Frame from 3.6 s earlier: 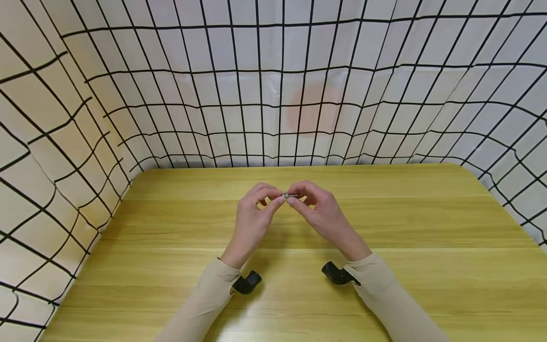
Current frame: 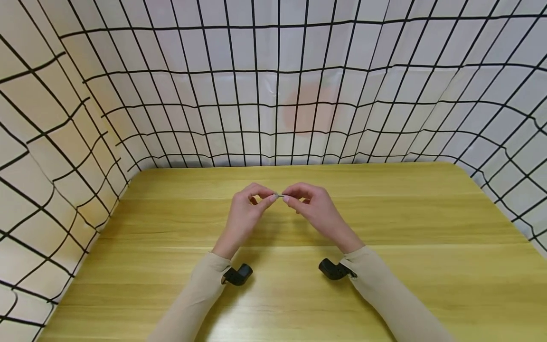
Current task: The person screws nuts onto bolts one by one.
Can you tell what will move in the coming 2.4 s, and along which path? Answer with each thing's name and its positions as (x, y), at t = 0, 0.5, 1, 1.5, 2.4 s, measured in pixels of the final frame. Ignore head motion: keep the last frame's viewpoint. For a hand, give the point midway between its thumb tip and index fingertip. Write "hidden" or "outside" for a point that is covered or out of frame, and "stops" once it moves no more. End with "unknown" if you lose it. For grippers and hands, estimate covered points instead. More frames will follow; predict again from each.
small metal bolt: (280, 196) (278, 197) (279, 199) (279, 202) (280, 209)
small metal nut: (277, 195) (276, 197) (276, 199) (276, 202) (278, 209)
left hand: (287, 195) (285, 197) (285, 199) (285, 203) (286, 208)
right hand: (293, 197) (291, 197) (292, 199) (291, 203) (292, 208)

